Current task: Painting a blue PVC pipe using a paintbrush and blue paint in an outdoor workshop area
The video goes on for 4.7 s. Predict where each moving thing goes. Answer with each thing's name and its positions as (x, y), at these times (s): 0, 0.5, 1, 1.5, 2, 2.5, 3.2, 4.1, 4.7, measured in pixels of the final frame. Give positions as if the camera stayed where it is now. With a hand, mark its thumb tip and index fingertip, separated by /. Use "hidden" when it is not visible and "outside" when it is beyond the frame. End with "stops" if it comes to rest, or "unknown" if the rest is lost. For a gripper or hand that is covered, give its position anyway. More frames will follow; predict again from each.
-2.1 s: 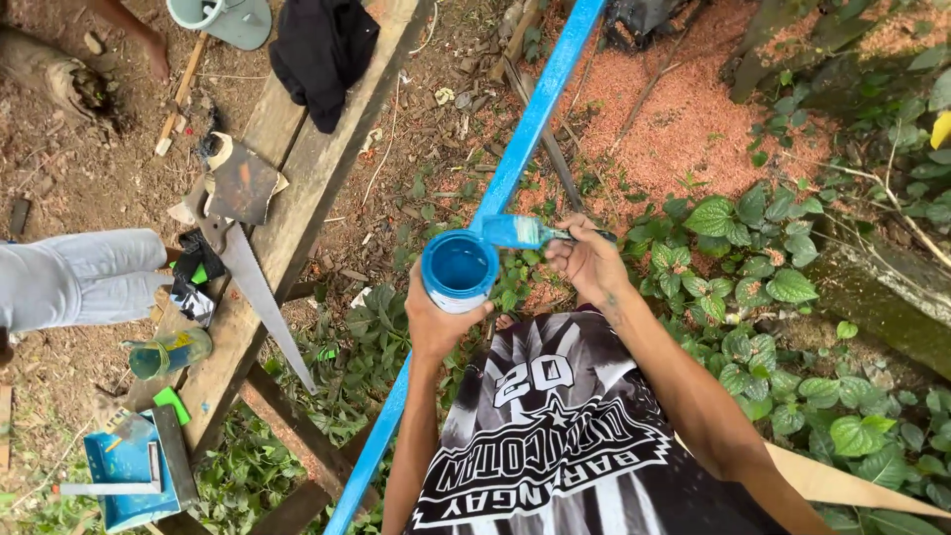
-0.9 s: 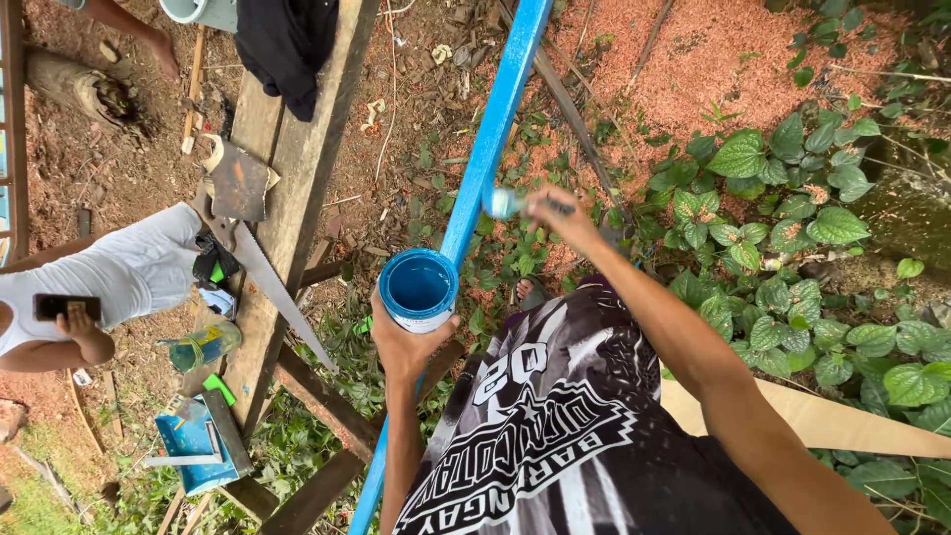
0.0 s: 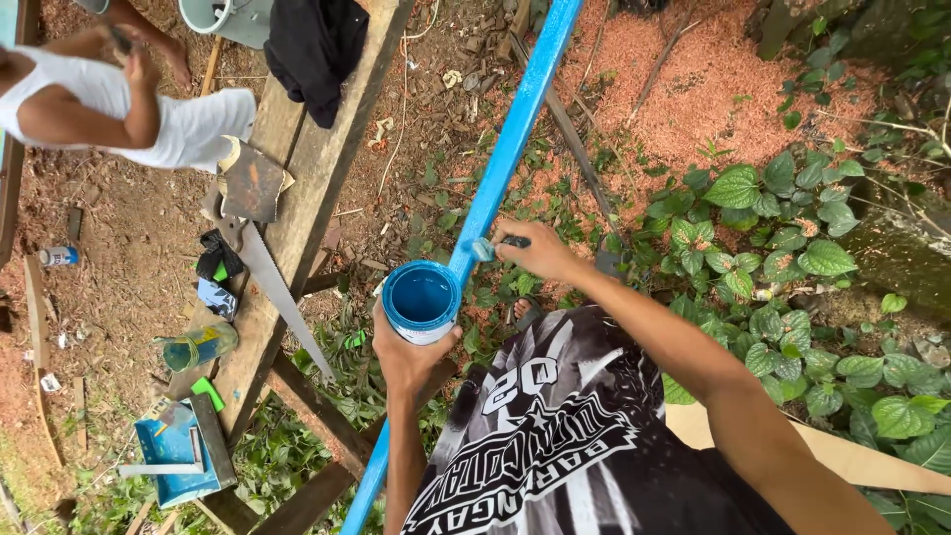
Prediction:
open can of blue paint: (421, 302) (403, 313) (393, 307) (402, 299) (435, 269) (475, 251) (497, 176) (524, 86) (564, 15)
paintbrush with dark handle: (499, 245) (530, 105) (503, 234) (547, 175) (612, 71) (560, 181) (566, 155) (567, 23) outside
left hand: (463, 328)/(386, 285) (448, 338)/(370, 300) (436, 330)/(359, 295) (445, 321)/(367, 285) (479, 290)/(397, 253) (524, 275)/(439, 241) (530, 208)/(455, 163) (529, 124)/(498, 40) (579, 57)/outside
right hand: (499, 247)/(499, 250) (533, 132)/(520, 124) (499, 231)/(497, 237) (551, 174)/(551, 185) (617, 61)/(612, 73) (569, 173)/(558, 176) (579, 147)/(568, 147) outside/(574, 38) outside

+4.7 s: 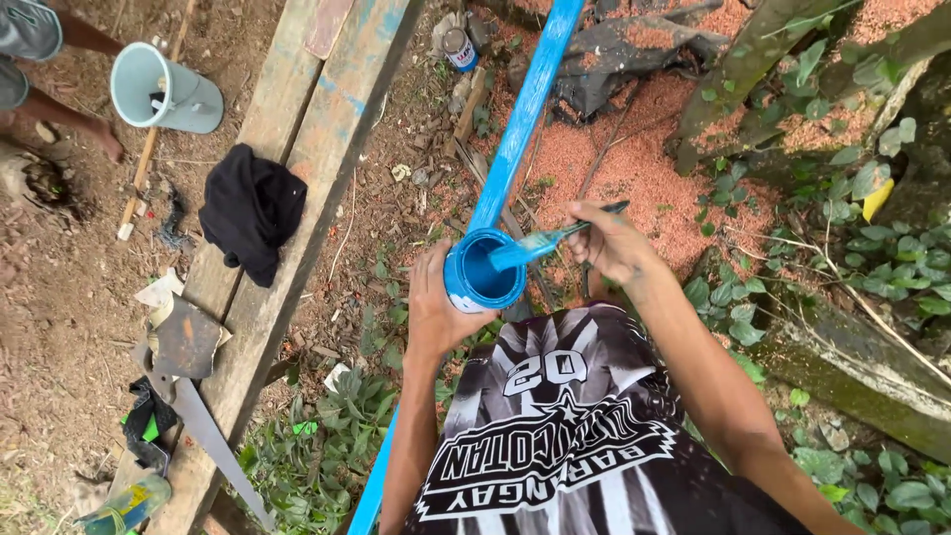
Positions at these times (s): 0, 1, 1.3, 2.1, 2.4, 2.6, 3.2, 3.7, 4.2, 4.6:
open can of blue paint: (483, 272) (529, 231) (527, 247) (466, 293) (459, 299) (462, 287) (450, 289) (432, 290) (423, 309) (415, 320)
paintbrush with dark handle: (554, 236) (587, 197) (610, 126) (623, 59) (593, 98) (554, 203) (602, 73) (518, 286) (605, 55) (550, 182)
left hand: (499, 304)/(447, 242) (565, 262)/(488, 213) (568, 275)/(488, 232) (511, 315)/(427, 280) (506, 319)/(423, 289) (504, 310)/(425, 276) (490, 314)/(417, 278) (470, 318)/(396, 272) (456, 335)/(382, 300) (449, 340)/(375, 317)
right hand: (570, 205)/(567, 221) (609, 172)/(598, 180) (633, 108)/(617, 116) (641, 50)/(626, 57) (610, 91)/(592, 99) (561, 200)/(555, 206) (609, 73)/(602, 84) (522, 276)/(520, 282) (617, 57)/(608, 49) (562, 189)/(551, 178)

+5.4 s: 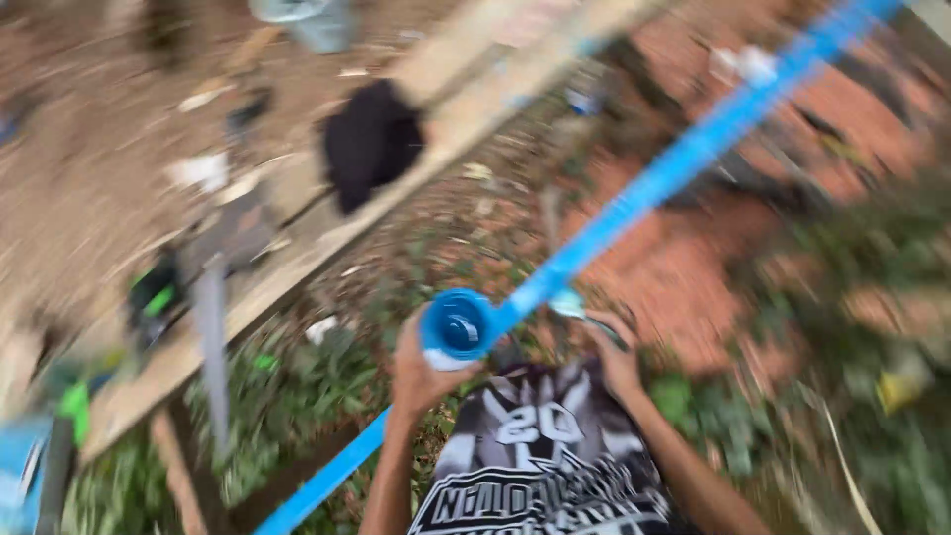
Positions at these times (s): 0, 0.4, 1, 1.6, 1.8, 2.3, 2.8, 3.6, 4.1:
open can of blue paint: (458, 328) (485, 303) (589, 286) (598, 277) (582, 291) (577, 288) (587, 281) (604, 283) (603, 288)
paintbrush with dark handle: (582, 315) (609, 289) (893, 0) (673, 213) (795, 79) (783, 108) (704, 188) (714, 202) (851, 81)
left hand: (479, 370)/(429, 307) (516, 336)/(454, 283) (635, 309)/(552, 275) (644, 301)/(560, 267) (624, 310)/(546, 282) (620, 307)/(544, 274) (628, 304)/(553, 267) (650, 301)/(563, 276) (644, 306)/(558, 286)
right hand: (581, 322)/(584, 313) (596, 287)/(607, 293) outside (664, 223)/(670, 226) (789, 81)/(776, 89) (791, 132)/(778, 132) (693, 199)/(692, 202) (709, 206)/(704, 210) (855, 91)/(843, 84)

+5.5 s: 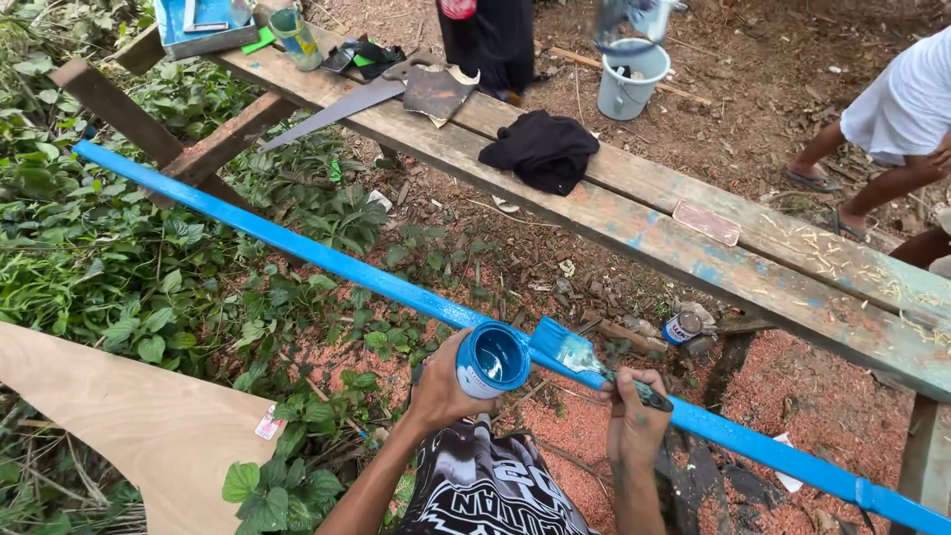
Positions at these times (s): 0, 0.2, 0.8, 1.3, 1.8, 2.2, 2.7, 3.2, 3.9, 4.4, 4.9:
open can of blue paint: (490, 361) (488, 356) (482, 318) (446, 245) (399, 221) (371, 198) (375, 200) (383, 197) (398, 198) (402, 147) (390, 98)
paintbrush with dark handle: (594, 366) (600, 349) (587, 357) (520, 281) (476, 296) (423, 300) (665, 406) (461, 317) (410, 196) (405, 142) (402, 111)
left hand: (501, 401)/(471, 326) (500, 394)/(469, 323) (489, 366)/(466, 295) (450, 293)/(451, 230) (408, 272)/(408, 216) (385, 251)/(368, 204) (384, 253)/(369, 199) (389, 249)/(382, 193) (411, 251)/(404, 197) (424, 192)/(402, 154) (419, 133)/(373, 107)
right hand: (622, 375)/(631, 381) (646, 377)/(624, 359) (632, 377)/(614, 367) (534, 319)/(536, 312) (473, 319)/(472, 322) (431, 318)/(433, 317) (672, 424)/(681, 430) (462, 338)/(467, 328) (406, 222)/(423, 223) (404, 176)/(435, 160) (543, 305)/(572, 308)

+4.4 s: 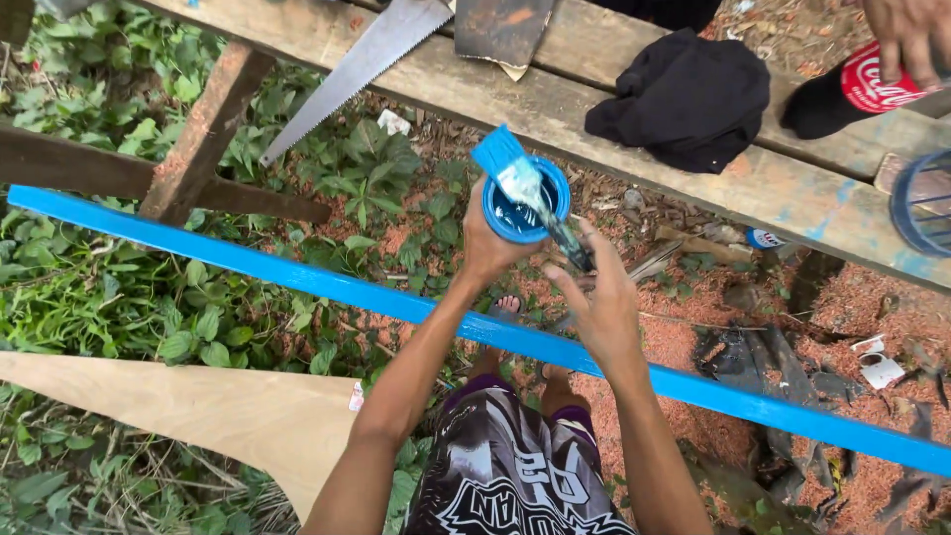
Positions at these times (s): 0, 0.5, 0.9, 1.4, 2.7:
open can of blue paint: (525, 201) (457, 71) (447, 70) (459, 80) (459, 80)
paintbrush with dark handle: (532, 199) (463, 69) (499, 71) hidden hidden
left hand: (550, 242)/(494, 169) (496, 103)/(416, 69) (482, 81)/(401, 65) (476, 115)/(439, 125) (456, 109)/(471, 121)
right hand: (550, 268)/(583, 221) (725, 370)/(755, 360) (771, 414)/(782, 412) (768, 314)/(766, 318) (775, 187)/(795, 171)

